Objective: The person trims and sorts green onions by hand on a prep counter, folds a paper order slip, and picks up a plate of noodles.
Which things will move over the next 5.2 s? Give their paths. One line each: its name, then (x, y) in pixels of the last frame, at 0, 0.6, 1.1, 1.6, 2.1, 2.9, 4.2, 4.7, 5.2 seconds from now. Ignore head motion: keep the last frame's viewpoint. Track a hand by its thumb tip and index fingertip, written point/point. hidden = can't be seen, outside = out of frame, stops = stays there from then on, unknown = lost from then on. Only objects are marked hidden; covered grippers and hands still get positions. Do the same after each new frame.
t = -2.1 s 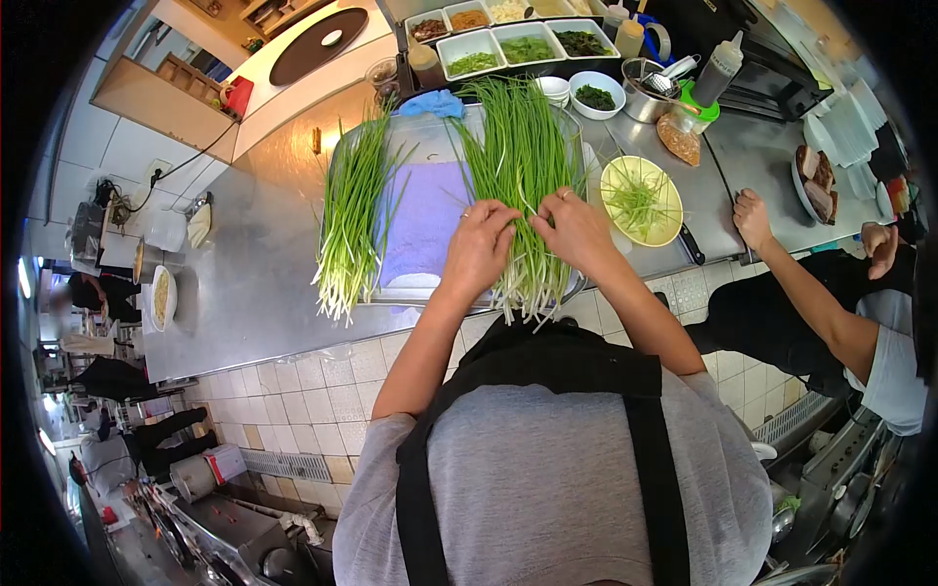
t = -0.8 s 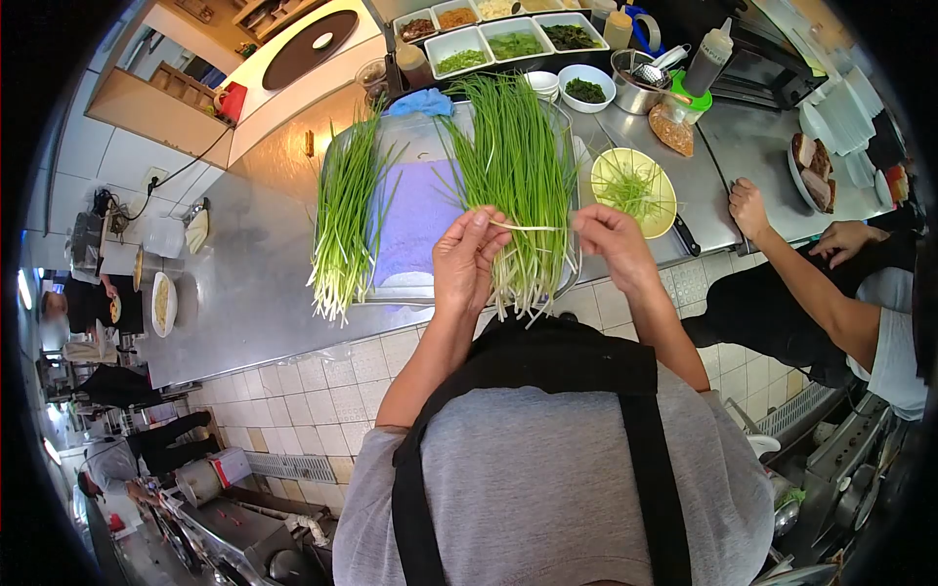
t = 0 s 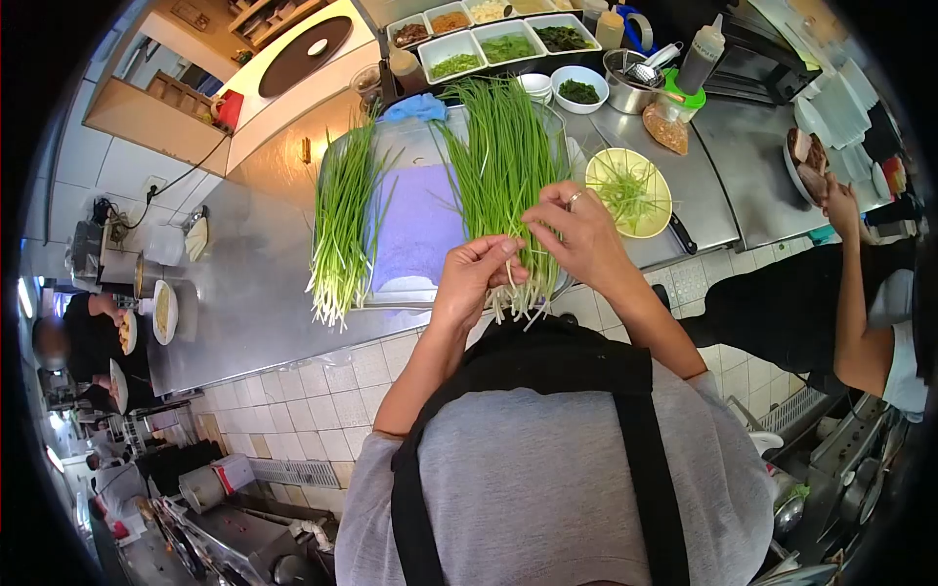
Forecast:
single green onion: (511, 252) (503, 243) (486, 238) (312, 212) hidden hidden hidden hidden hidden
left hand: (508, 241)/(518, 243) (491, 226)/(501, 223) (464, 223)/(474, 218) (315, 209)/(310, 205) (395, 241)/(393, 231) (425, 452)/(427, 452) (328, 288)/(332, 270) (242, 334)/(241, 325) (190, 386)/(191, 380)
right hand: (542, 225)/(537, 216) (565, 211)/(562, 204) (550, 246)/(552, 242) (633, 177)/(635, 173) (600, 186)/(596, 169) (322, 347)/(314, 340) (357, 224)/(365, 216) (219, 208)/(232, 204) (77, 268)/(78, 264)

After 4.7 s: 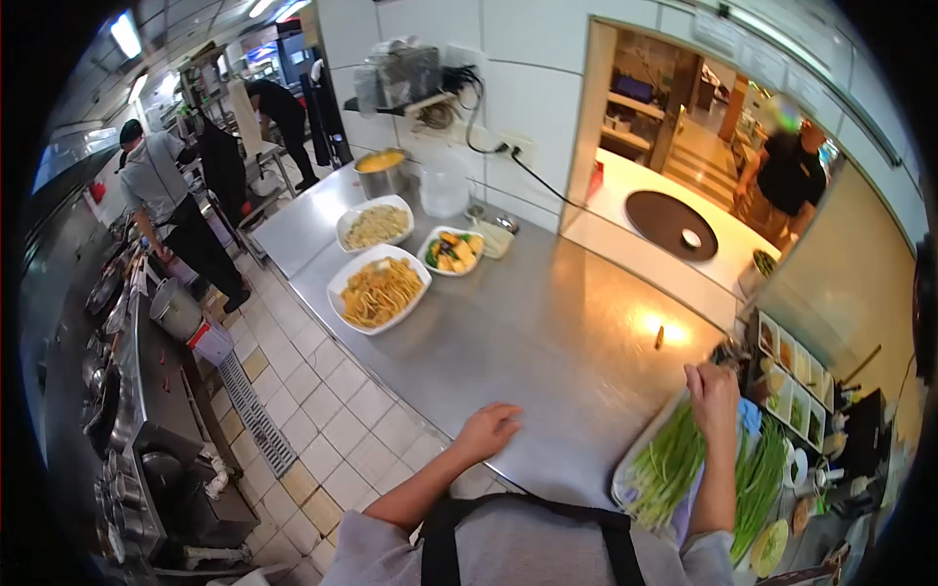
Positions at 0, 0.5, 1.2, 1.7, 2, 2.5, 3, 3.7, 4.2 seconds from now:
white paper order slip: hidden (365, 46) (281, 208) (394, 224) (522, 109) (663, 22) (658, 11) hidden hidden
folded white paper order slip: hidden hidden (274, 219) (364, 242) (407, 270) (419, 317) (403, 327) (303, 367) (205, 354)
left hand: (518, 426)/(519, 413) (357, 348)/(361, 343) (283, 249)/(310, 235) (359, 242)/(372, 228) (406, 272)/(413, 260) (416, 317)/(420, 311) (400, 332)/(407, 319) (285, 372)/(288, 355) (199, 370)/(198, 367)
right hand: (691, 369)/(699, 382) (420, 76)/(424, 77) (301, 211)/(293, 204) (411, 230)/(395, 227) (538, 120)/(551, 124) (682, 33)/(672, 17) (632, 101)/(644, 102) (318, 356)/(321, 357) (210, 336)/(209, 333)

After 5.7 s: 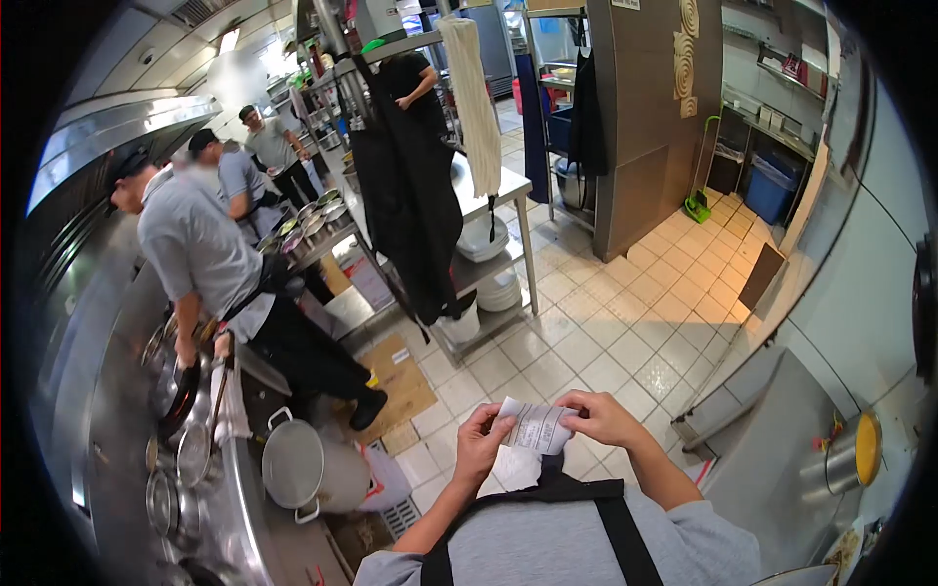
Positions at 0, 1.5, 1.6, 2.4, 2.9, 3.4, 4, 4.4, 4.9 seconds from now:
folded white paper order slip: (535, 426) (428, 56) (424, 54) hidden hidden hidden hidden hidden hidden
left hand: (513, 420)/(512, 410) (481, 162)/(476, 165) (483, 162)/(478, 166) (507, 285)/(498, 294) (564, 453)/(564, 464) outside unknown
right hand: (563, 422)/(558, 413) (433, 58)/(429, 56) (430, 53)/(425, 52) (444, 288)/(439, 297) (435, 448)/(434, 450) outside outside unknown

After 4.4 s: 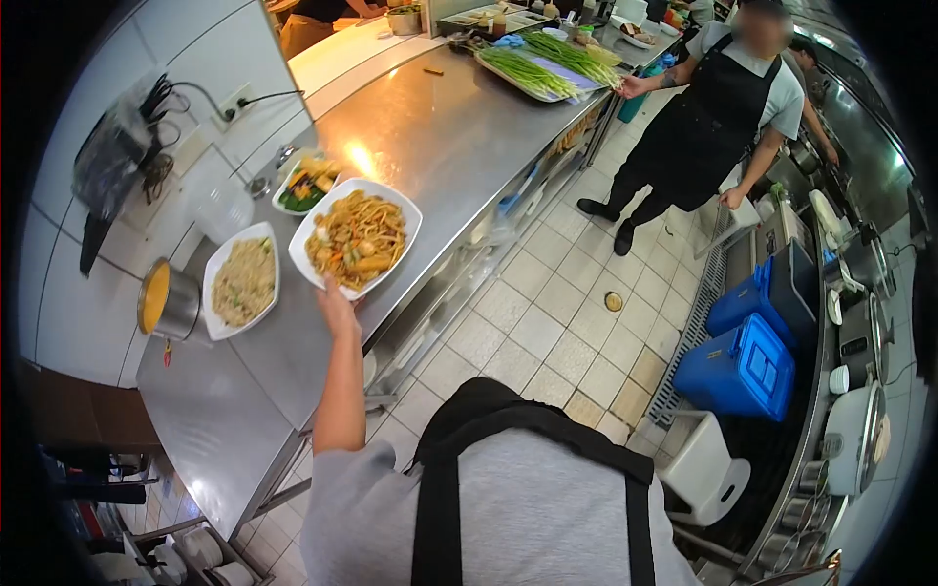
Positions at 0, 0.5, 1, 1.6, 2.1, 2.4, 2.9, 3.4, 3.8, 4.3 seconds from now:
white plate of fried noodles: (356, 239) (433, 156) (471, 116) (460, 125) (461, 122) (464, 119) (452, 141) (457, 131) (459, 126) (466, 121)
blue cloth: (554, 34) (554, 34) (554, 34) (554, 34) (496, 35) (504, 6) (458, 55) (459, 82) stops
metal tongs: hidden hidden hidden hidden hidden hidden outside (568, 5) (566, 13) outside
left hand: (329, 272)/(330, 270) (402, 174)/(401, 180) (448, 123)/(443, 135) (441, 143)/(434, 155) (441, 139)/(436, 150) (442, 133)/(438, 142) (436, 153)/(428, 165) (445, 136)/(440, 149) (448, 130)/(439, 143) (450, 137)/(447, 144)
right hand: (616, 464)/(613, 465) (624, 183)/(620, 182) (536, 37)/(534, 34) outside (496, 50)/(493, 47) (493, 5)/(492, 7) (473, 21)/(470, 23) (574, 10)/(576, 12) (572, 17)/(575, 19) outside

